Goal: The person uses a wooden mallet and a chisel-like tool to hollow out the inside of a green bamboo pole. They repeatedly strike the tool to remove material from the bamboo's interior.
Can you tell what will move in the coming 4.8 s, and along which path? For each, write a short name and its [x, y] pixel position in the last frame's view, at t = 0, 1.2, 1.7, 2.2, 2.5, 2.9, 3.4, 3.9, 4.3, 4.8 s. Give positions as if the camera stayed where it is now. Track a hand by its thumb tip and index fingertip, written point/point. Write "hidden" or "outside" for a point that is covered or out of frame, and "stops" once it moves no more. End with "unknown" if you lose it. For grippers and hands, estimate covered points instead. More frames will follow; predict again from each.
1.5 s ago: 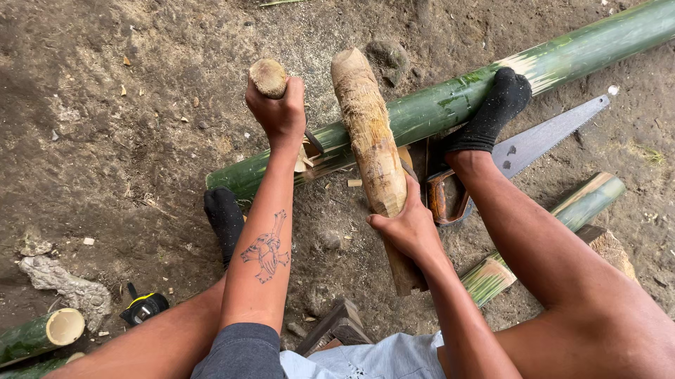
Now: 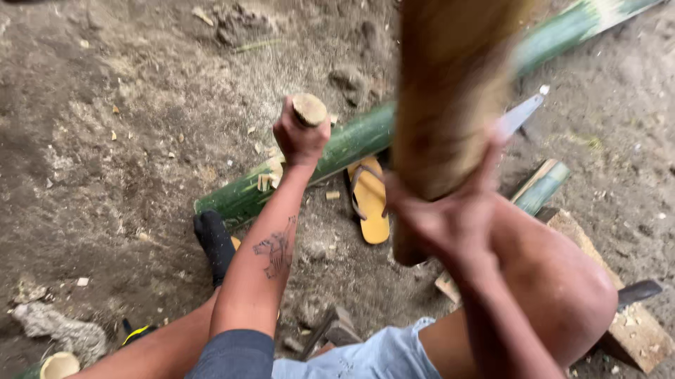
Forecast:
wooden log mallet: [448, 95] [345, 152] [367, 170] [365, 170] [366, 169] [367, 127] [424, 110] [421, 91] [348, 128] [358, 120]
wooden-handled chisel: [306, 126] [291, 155] [269, 126] [273, 124] [272, 123] [291, 136] [300, 136] [312, 132] [309, 144] [313, 143]
left hand: [321, 112]/[304, 102] [294, 136]/[289, 141] [276, 100]/[274, 95] [276, 101]/[276, 101] [274, 99]/[274, 98] [304, 121]/[299, 117] [314, 121]/[306, 115] [329, 122]/[318, 115] [330, 122]/[319, 112] [338, 129]/[322, 117]
right hand: [372, 192]/[425, 117] [358, 235]/[385, 177] [365, 220]/[392, 180] [361, 218]/[392, 174] [361, 215]/[392, 171] [376, 216]/[407, 141] [399, 208]/[469, 110] [411, 196]/[478, 111] [388, 220]/[411, 148] [385, 218]/[411, 147]

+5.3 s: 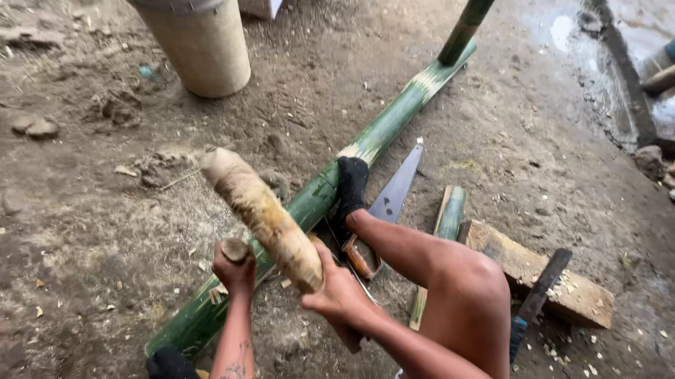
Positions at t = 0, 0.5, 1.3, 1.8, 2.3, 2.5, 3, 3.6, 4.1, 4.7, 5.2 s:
wooden log mallet: [277, 238] [294, 263] [270, 255] [254, 240] [240, 240] [248, 241] [252, 247] [294, 257] [285, 264] [280, 246] [250, 247]
wooden-handled chisel: [235, 261] [189, 264] [203, 255] [218, 253] [225, 261] [228, 267] [227, 272] [232, 271] [199, 254] [220, 246] [219, 261]
left hand: [243, 247]/[235, 248] [183, 244]/[180, 246] [206, 237]/[203, 237] [235, 241]/[230, 236] [242, 243]/[237, 239] [245, 243]/[242, 238] [245, 243]/[243, 244] [233, 249]/[226, 250] [198, 234]/[195, 231] [229, 231]/[225, 224] [245, 239]/[245, 239]
right hand: [308, 306]/[316, 248] [309, 309]/[321, 263] [285, 316]/[296, 257] [296, 313]/[298, 244] [304, 307]/[301, 238] [315, 313]/[305, 240] [310, 311]/[303, 245] [305, 312]/[319, 260] [293, 320]/[304, 269] [295, 312]/[306, 256] [298, 315]/[296, 247]

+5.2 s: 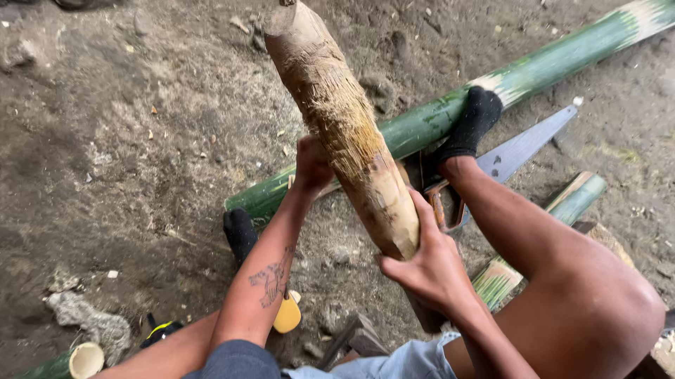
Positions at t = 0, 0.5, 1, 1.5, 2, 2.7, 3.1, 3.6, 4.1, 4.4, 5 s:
wooden log mallet: [361, 163] [350, 173] [354, 190] [389, 174] [374, 168] [378, 178] [377, 173] [345, 182] [118, 207] [38, 193] [5, 220]
wooden-handled chisel: [313, 160] [318, 172] [322, 184] [329, 192] [254, 178] [249, 148] [245, 182] [246, 183] [277, 188] [270, 186] [271, 190]
left hand: [346, 147]/[346, 147] [346, 159]/[342, 140] [352, 176]/[351, 151] [347, 195]/[341, 184] [249, 161]/[249, 165] [257, 141]/[240, 140] [238, 174]/[230, 172] [230, 165]/[232, 167] [269, 169]/[265, 164] [261, 169]/[263, 172] [265, 171]/[258, 167]
right hand: [386, 258]/[411, 186] [380, 259]/[401, 181] [370, 247]/[392, 178] [383, 226]/[412, 185] [379, 225]/[405, 185] [378, 226]/[404, 185] [379, 220]/[404, 182] [362, 234]/[377, 178] [257, 207]/[196, 161] [154, 221]/[36, 138] [129, 268]/outside

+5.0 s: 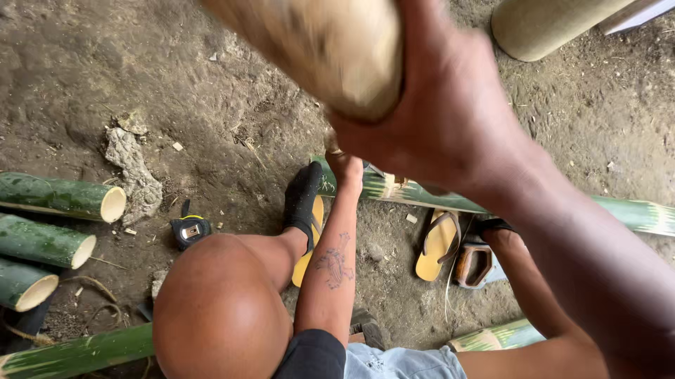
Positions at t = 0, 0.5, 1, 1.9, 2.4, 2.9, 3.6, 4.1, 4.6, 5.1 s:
wooden log mallet: [327, 42] [294, 43] [270, 51] [385, 153] [444, 202] [431, 195] [432, 194] [433, 194] [440, 189] [429, 77]
wooden-handled chisel: [346, 154] [338, 154] [345, 158] [351, 141] [356, 128] [355, 127] [360, 130] [371, 114] [364, 125] [366, 133]
left hand: [355, 136]/[349, 128] [356, 136]/[346, 127] [359, 136]/[348, 129] [380, 150]/[373, 146] [357, 106]/[357, 106] [355, 107]/[355, 109] [361, 110]/[359, 112] [377, 91]/[378, 94] [367, 110]/[368, 110] [368, 120]/[369, 123]
right hand: [350, 144]/[375, 12] [365, 155]/[386, 39] [379, 158]/[382, 68] [438, 198]/[429, 144] [428, 243]/[462, 218] [421, 241]/[456, 215] [424, 240]/[457, 214] [426, 241]/[459, 215] [429, 237]/[458, 209] [457, 177]/[495, 81]

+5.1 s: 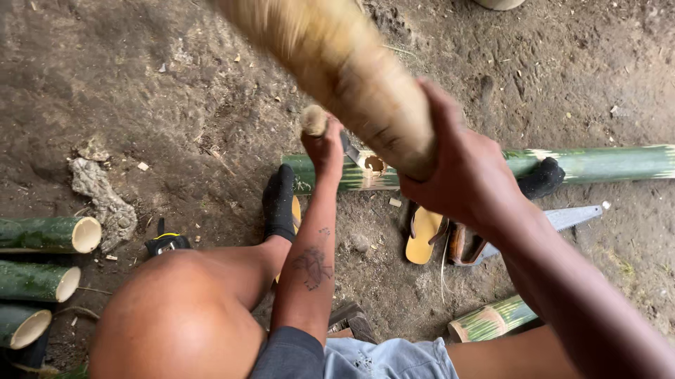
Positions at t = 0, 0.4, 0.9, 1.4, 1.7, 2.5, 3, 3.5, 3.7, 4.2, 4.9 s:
wooden log mallet: [353, 79] [312, 51] [310, 64] [303, 80] [340, 132] [429, 165] [408, 179] [407, 177] [405, 178] [423, 115] [278, 133]
wooden-handled chisel: [329, 133] [326, 141] [332, 137] [342, 146] [337, 138] [320, 111] [316, 141] [319, 130] [320, 145] [324, 143] hidden
left hand: [328, 119]/[331, 122] [331, 131]/[333, 130] [340, 132]/[344, 130] [359, 133]/[353, 125] [362, 143]/[361, 142] [326, 88]/[324, 88] [308, 119]/[309, 122] [313, 109]/[311, 112] [317, 126]/[317, 127] [334, 128]/[334, 130] [348, 140]/[345, 135]
right hand: [402, 177]/[423, 72] [360, 138]/[387, 6] [369, 161]/[385, 39] [393, 180]/[394, 93] [393, 196]/[386, 119] [416, 224]/[450, 186] [407, 227]/[436, 190] [405, 227]/[434, 192] [403, 228]/[433, 193] [411, 204]/[476, 112] [373, 200]/[372, 108]

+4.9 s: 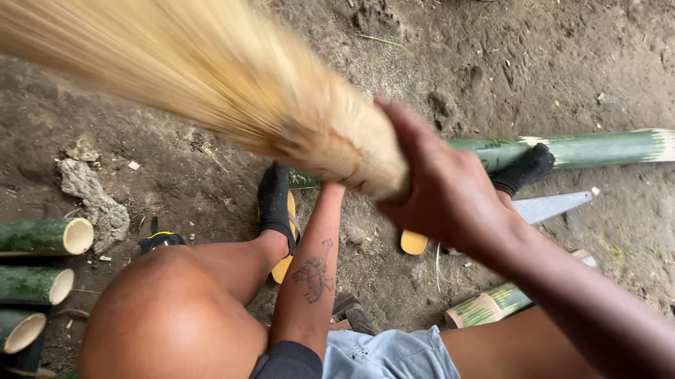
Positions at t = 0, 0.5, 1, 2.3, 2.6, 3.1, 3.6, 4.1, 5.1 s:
wooden log mallet: [285, 111] [306, 107] [473, 146] [451, 144] [440, 116] [369, 76] [353, 63] [341, 72] [483, 132]
wooden-handled chisel: hidden hidden [368, 109] [366, 103] [354, 127] [343, 132] [343, 130] [340, 138] [391, 120]
left hand: [348, 127]/[345, 122] [348, 126]/[343, 118] [392, 100]/[386, 82] [388, 93]/[370, 81] [373, 120]/[362, 113] [366, 126]/[362, 123] [370, 125]/[363, 120] [363, 127]/[357, 117] [403, 131]/[407, 110]
right hand: [378, 183]/[383, 84] [399, 183]/[386, 88] [447, 219]/[498, 171] [432, 213]/[475, 165] [438, 208]/[497, 130] [422, 194]/[471, 59] [416, 179]/[446, 69] [415, 187]/[433, 95] [455, 216]/[505, 170]

